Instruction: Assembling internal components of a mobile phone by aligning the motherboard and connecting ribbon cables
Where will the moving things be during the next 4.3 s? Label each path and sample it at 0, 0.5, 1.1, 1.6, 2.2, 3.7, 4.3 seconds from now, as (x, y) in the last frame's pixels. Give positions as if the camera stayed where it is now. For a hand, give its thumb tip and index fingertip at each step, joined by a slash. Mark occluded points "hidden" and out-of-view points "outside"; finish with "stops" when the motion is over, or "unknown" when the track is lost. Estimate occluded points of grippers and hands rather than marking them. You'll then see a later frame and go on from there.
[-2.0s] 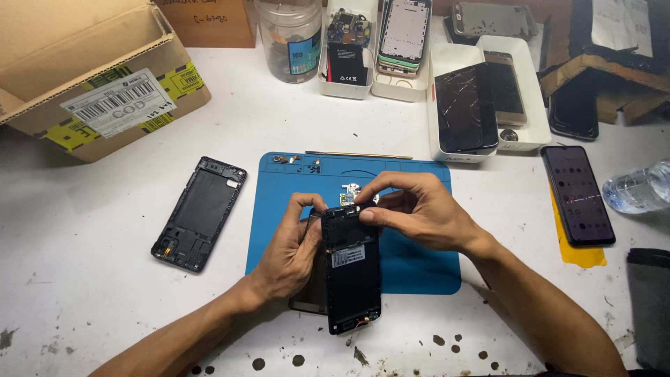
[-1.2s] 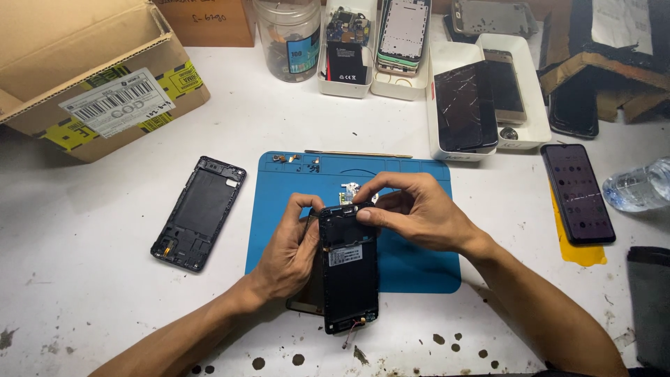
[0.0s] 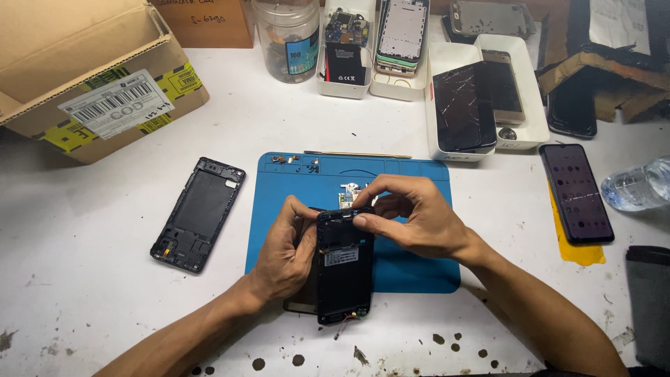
black phone midframe with white label: (345, 265) (349, 262) (350, 267) (351, 266) (358, 258) (346, 269) (334, 263)
phone display panel with ribbon cable: (308, 276) (314, 267) (314, 266) (314, 268) (318, 263) (309, 270) (302, 267)
left hand: (316, 222)/(319, 224) (316, 221)/(328, 215) (321, 217)/(328, 216) (326, 214)/(334, 216) (322, 214)/(330, 198) (323, 215)/(328, 217) (320, 211)/(323, 213)
right hand: (359, 219)/(354, 203) (364, 215)/(359, 201) (365, 216)/(358, 202) (364, 212)/(356, 199) (371, 204)/(364, 191) (363, 216)/(356, 203) (356, 213)/(351, 198)

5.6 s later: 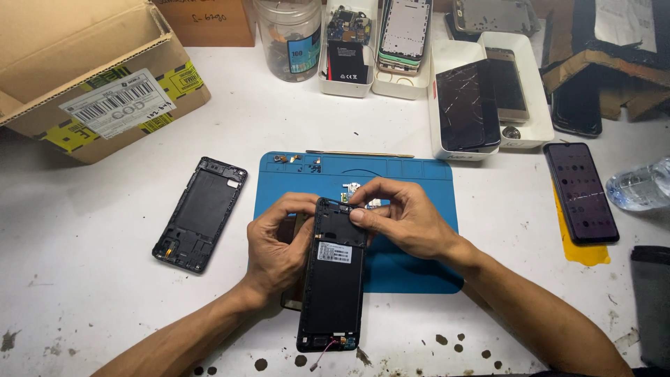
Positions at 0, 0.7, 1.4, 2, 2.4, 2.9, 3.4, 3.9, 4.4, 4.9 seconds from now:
black phone midframe with white label: (335, 272) (339, 268) (346, 268) (366, 255) (363, 259) (350, 265) (345, 266) (347, 272) (343, 271) (336, 270)
phone display panel with ribbon cable: (303, 265) (304, 267) (309, 268) (317, 264) (315, 271) (312, 276) (308, 276) (310, 276) (308, 276) (303, 276)
left hand: (319, 213)/(321, 213) (324, 216)/(298, 204) (328, 213)/(327, 206) (324, 209)/(334, 207) (323, 209)/(333, 207) (325, 214)/(312, 197) (322, 213)/(303, 194) (324, 216)/(298, 200) stops
right hand: (357, 216)/(352, 202) (360, 211)/(355, 199) (365, 209)/(358, 197) (377, 196)/(370, 186) (374, 201)/(367, 191) (366, 208)/(359, 195) (361, 212)/(355, 200) (356, 214)/(351, 204) (353, 216)/(347, 209) (351, 217)/(346, 208)

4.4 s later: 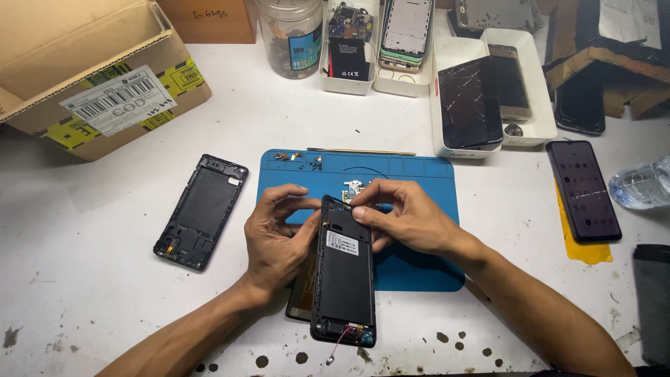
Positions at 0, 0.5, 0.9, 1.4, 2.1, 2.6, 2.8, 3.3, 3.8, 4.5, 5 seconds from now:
black phone midframe with white label: (344, 268) (337, 267) (336, 262) (334, 264) (327, 267) (325, 267) (324, 267) (319, 268) (320, 268) (320, 269) (322, 273)
left hand: (324, 211)/(307, 193) (323, 213)/(303, 197) (321, 211)/(306, 195) (319, 214)/(292, 194) (320, 211)/(278, 205) (317, 210)/(277, 205) (318, 210)/(279, 204) (321, 211)/(276, 202) (321, 210)/(281, 200) (318, 212)/(280, 206) (321, 210)/(280, 199)

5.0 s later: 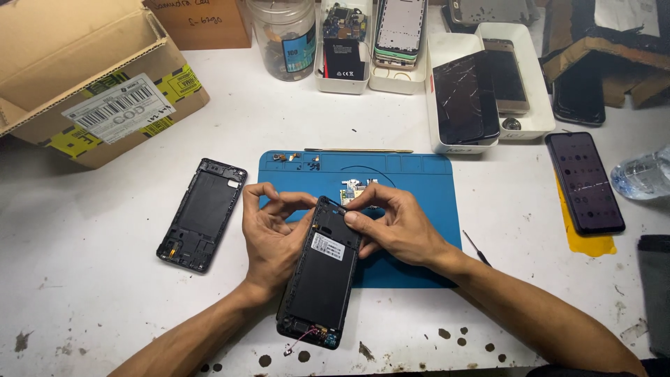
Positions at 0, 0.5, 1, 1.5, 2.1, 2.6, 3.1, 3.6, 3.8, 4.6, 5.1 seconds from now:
black phone midframe with white label: (321, 271) (321, 264) (391, 223) (389, 239) (380, 234) (386, 216) (384, 219) (380, 226) (378, 231) (382, 239) (380, 236)
phone display panel with ribbon cable: hidden hidden (318, 272) (318, 275) (319, 284) (321, 277) (325, 275) (319, 278) (314, 283) (312, 290) (312, 291)
left hand: (318, 209)/(277, 200) (317, 209)/(297, 195) (321, 209)/(304, 199) (323, 211)/(312, 188) (326, 211)/(320, 187) (320, 205)/(311, 199) (329, 209)/(339, 208) (332, 211)/(339, 210) (329, 214)/(338, 218) (332, 214)/(340, 227) (332, 217)/(338, 229)
right hand: (348, 216)/(345, 208) (349, 212)/(346, 205) (371, 188)/(360, 189) (374, 191)/(367, 176) (358, 246)/(352, 176) (374, 194)/(344, 186) (369, 195)/(343, 187) (365, 200)/(340, 196) (363, 207)/(340, 201) (361, 220)/(338, 211) (363, 225)/(339, 209)

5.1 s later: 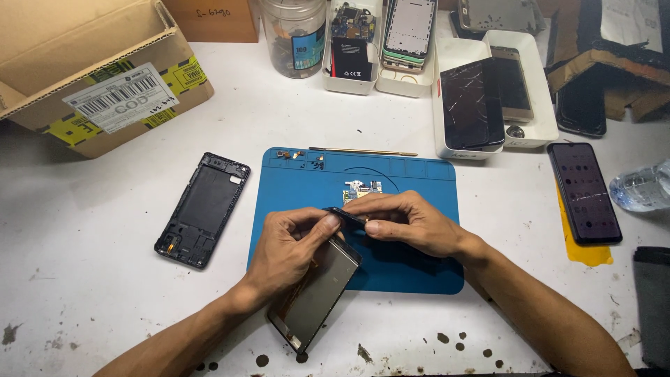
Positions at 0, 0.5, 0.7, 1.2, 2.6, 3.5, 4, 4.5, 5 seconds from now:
black phone midframe with white label: (384, 239) (380, 232) (380, 229) (390, 237) (379, 242) (373, 243) (375, 245) (370, 247) (369, 246)
left hand: (338, 218)/(343, 230) (337, 219)/(343, 233) (337, 218)/(343, 230) (336, 212)/(343, 215) (335, 213)/(340, 219) (325, 215)/(334, 216) (325, 213)/(333, 216) stops
right hand: (368, 227)/(344, 210) (367, 235)/(345, 208) (367, 238)/(346, 209) (371, 221)/(349, 213) (363, 221)/(338, 211) (356, 224)/(336, 208) stops

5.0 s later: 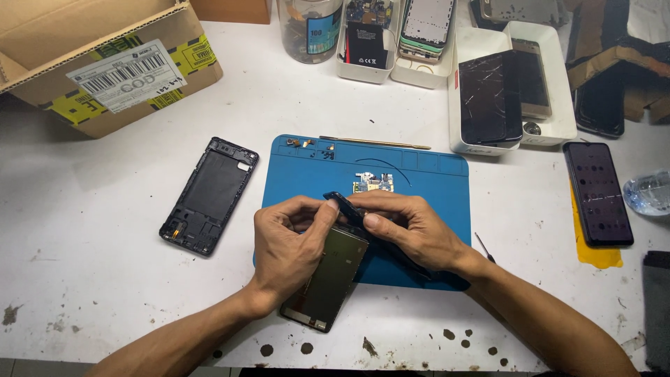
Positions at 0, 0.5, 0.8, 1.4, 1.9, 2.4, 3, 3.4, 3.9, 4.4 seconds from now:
black phone midframe with white label: (381, 240) (382, 239) (383, 233) (380, 239) (397, 206) (427, 205) (409, 251) (424, 257) (424, 244) (485, 219)
phone display panel with ribbon cable: (325, 278) (328, 273) (330, 271) (330, 269) (335, 244) (347, 245) (353, 263) (372, 269) (384, 263) (448, 223)
left hand: (335, 202)/(341, 210) (338, 199)/(342, 201) (337, 197)/(342, 194) (334, 198)/(325, 191) (322, 184)/(317, 176) (344, 205)/(347, 195) (360, 213)/(361, 207) (378, 228)/(393, 215) (387, 219)/(399, 209) (452, 215)/(435, 230)
right hand: (368, 214)/(346, 198) (371, 209)/(347, 197) (382, 201)/(357, 191) (375, 208)/(349, 197) (418, 175)/(366, 176) (467, 180)/(403, 150) (441, 234)/(389, 202) (467, 244)/(417, 212) (466, 227)/(426, 217) (529, 208)/(473, 179)

